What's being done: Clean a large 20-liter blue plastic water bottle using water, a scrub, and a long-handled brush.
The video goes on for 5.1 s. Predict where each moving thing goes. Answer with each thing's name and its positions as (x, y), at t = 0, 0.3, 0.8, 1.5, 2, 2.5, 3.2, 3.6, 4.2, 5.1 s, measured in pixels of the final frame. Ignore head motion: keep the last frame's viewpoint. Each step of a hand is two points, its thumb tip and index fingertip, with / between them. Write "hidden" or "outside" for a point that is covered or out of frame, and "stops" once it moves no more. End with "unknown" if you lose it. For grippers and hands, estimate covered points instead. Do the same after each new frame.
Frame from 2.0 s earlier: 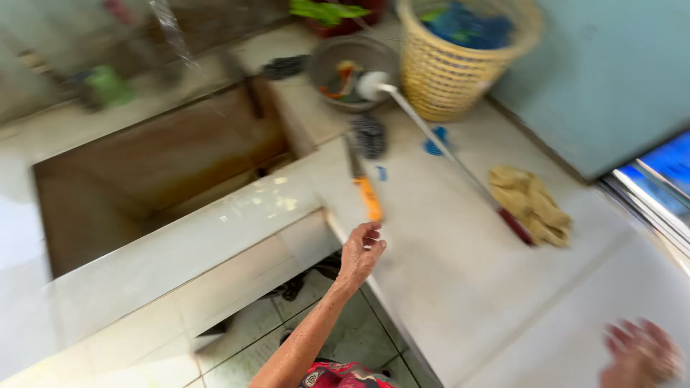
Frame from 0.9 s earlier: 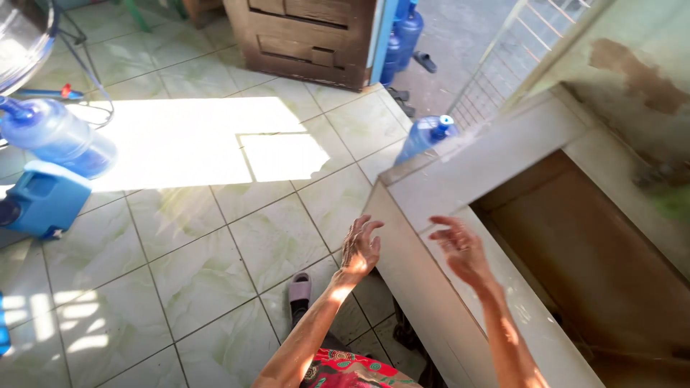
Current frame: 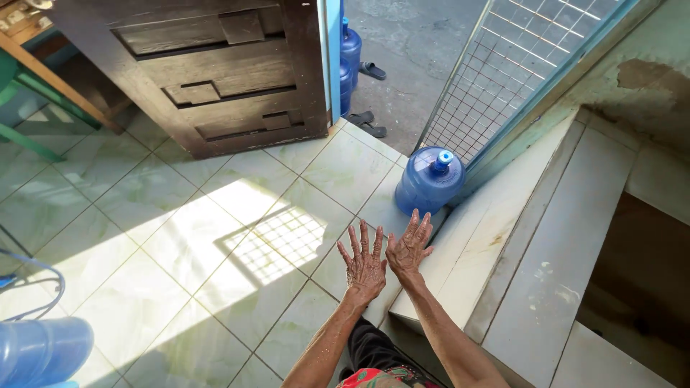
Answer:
large blue plastic water bottle: (429, 181) (429, 181) (429, 181) (399, 190) (332, 184) (483, 116) outside outside (674, 282) (684, 295)
left hand: (385, 263)/(378, 228) (395, 221)/(397, 188) (384, 198)/(391, 184) (377, 197)/(374, 170) (366, 167)/(357, 145) (599, 202)/(573, 118) outside outside outside outside
right hand: (389, 236)/(417, 211) (406, 213)/(424, 195) (451, 165)/(469, 149) (411, 167)/(422, 154) (371, 140)/(384, 114) (493, 256)/(595, 231) outside outside outside outside

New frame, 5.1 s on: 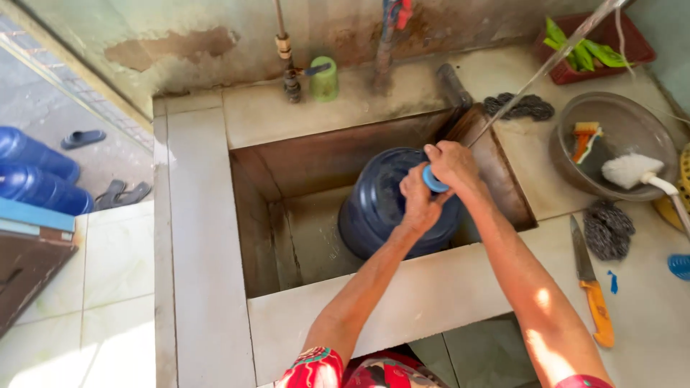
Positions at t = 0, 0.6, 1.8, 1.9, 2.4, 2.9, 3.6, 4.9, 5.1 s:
large blue plastic water bottle: (397, 203) (408, 206) (423, 197) (424, 196) (426, 197) (428, 203) (307, 213) (280, 205) (275, 202)
dark steel wool scrubber: (608, 230) (608, 230) (608, 230) (608, 230) (608, 230) (601, 216) (411, 205) (267, 157) (271, 167)
left hand: (451, 188)/(431, 165) (460, 190)/(445, 160) (434, 198)/(424, 171) (431, 198)/(421, 171) (447, 192)/(426, 165) (448, 191)/(432, 169) (324, 203)/(304, 175) (284, 210)/(269, 181) (285, 209)/(270, 181)
right hand: (428, 147)/(437, 158) (441, 145)/(451, 163) (427, 144)/(428, 159) (429, 146)/(429, 160) (478, 172)/(477, 172) (585, 230)/(606, 211) (415, 207)/(405, 180) (279, 162)/(270, 153) (298, 195)/(287, 184)

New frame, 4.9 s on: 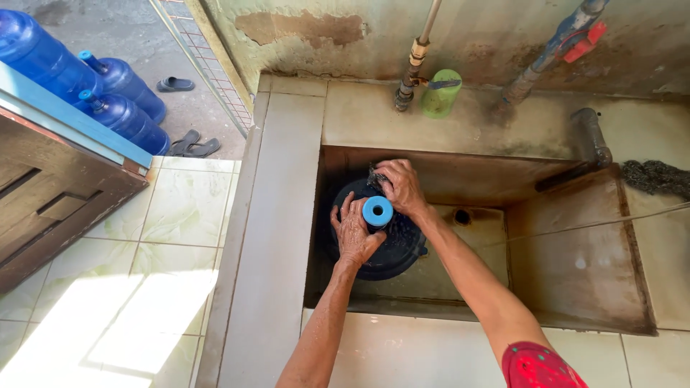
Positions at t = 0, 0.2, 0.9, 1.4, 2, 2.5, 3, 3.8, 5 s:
large blue plastic water bottle: (376, 228) (372, 224) (372, 224) (379, 225) (381, 228) (372, 225) (394, 238) (393, 241) (382, 230)
dark steel wool scrubber: (377, 179) (381, 190) (396, 245) (406, 226) (408, 237) (401, 198) (406, 265) (408, 205) (417, 241)
left hand: (379, 235)/(371, 202) (380, 234)/(372, 202) (391, 218)/(372, 199) (391, 227)/(386, 200) (391, 231)/(390, 203) (399, 206)/(363, 205) (405, 238)/(402, 212) (410, 239)/(398, 215) (400, 232)/(391, 207)
right hand: (386, 185)/(379, 174) (400, 225)/(393, 212) (399, 251)/(392, 237) (411, 238)/(406, 226) (417, 244)/(408, 231) (403, 207)/(402, 196) (408, 273)/(406, 257) (417, 225)/(411, 217) (420, 244)/(419, 235)

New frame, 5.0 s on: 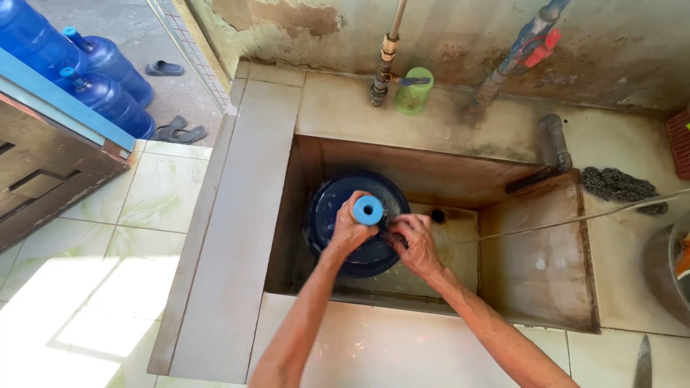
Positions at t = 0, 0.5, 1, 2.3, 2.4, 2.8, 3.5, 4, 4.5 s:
dark steel wool scrubber: (392, 235) (329, 187) (423, 242) (410, 238) (399, 206) (402, 200) (397, 178) (419, 207) (423, 235)
left hand: (376, 225)/(370, 200) (377, 221)/(362, 203) (385, 223)/(372, 203) (378, 224)/(349, 210) (367, 228)/(349, 210) (365, 232)/(353, 208) (376, 219)/(362, 200) (376, 225)/(368, 204) (371, 237)/(357, 192)
right hand: (395, 239)/(395, 229) (340, 194)/(332, 190) (422, 236)/(421, 227) (402, 228)/(404, 221) (395, 206)/(395, 199) (395, 200)/(395, 191) (394, 182)/(393, 175) (411, 202)/(410, 193) (411, 225)/(414, 218)

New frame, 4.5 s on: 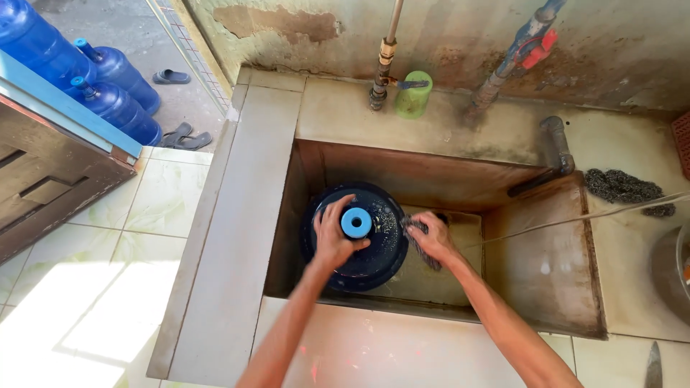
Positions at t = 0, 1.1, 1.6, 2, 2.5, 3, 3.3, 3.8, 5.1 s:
large blue plastic water bottle: (356, 235) (358, 250) (357, 249) (359, 253) (372, 255) (485, 226) (486, 236) (486, 243) (332, 227)
dark steel wool scrubber: (418, 239) (343, 191) (386, 201) (350, 192) (584, 312) outside outside outside hidden
left hand: (368, 243)/(352, 198) (373, 250)/(370, 228) (373, 256)/(371, 230) (375, 258)/(373, 233) (401, 251)/(387, 230) (518, 212)/(505, 185) (528, 200)/(499, 187) (534, 224)/(515, 198) (351, 212)/(332, 186)
right hand: (410, 229)/(412, 222) (351, 197)/(350, 192) (394, 203)/(390, 196) (357, 204)/(352, 200) (550, 285)/(551, 275) (666, 324)/(677, 301) (515, 238)/(525, 214) (530, 223)/(527, 211) (331, 166)/(340, 179)

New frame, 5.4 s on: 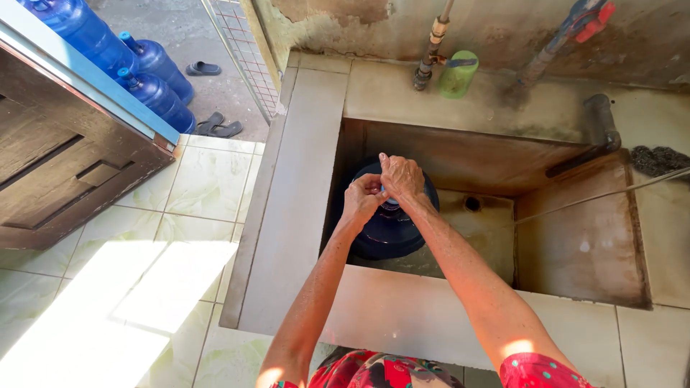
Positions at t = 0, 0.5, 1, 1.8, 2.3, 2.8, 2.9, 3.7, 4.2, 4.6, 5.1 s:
large blue plastic water bottle: (389, 209) (388, 201) (391, 208) (404, 213) (411, 209) (412, 209) (414, 205) (421, 215) (419, 204) (429, 208) (417, 222)
left hand: (388, 191)/(383, 178) (391, 196)/(385, 178) (392, 159)/(391, 172) (395, 170)/(409, 174) (403, 171)/(416, 176) (404, 170)/(416, 176) (404, 170)/(417, 176) (445, 208)/(445, 171) (461, 197)/(465, 160) (466, 195)/(466, 163) (453, 214)/(445, 193)
right hand: (381, 154)/(389, 169) (386, 150)/(391, 167) (405, 161)/(410, 179) (411, 166)/(418, 179) (421, 162)/(425, 181) (417, 165)/(421, 178) (418, 164)/(421, 177) (451, 198)/(454, 181) (468, 185)/(471, 168) (476, 185)/(481, 169) (437, 169)/(448, 181)

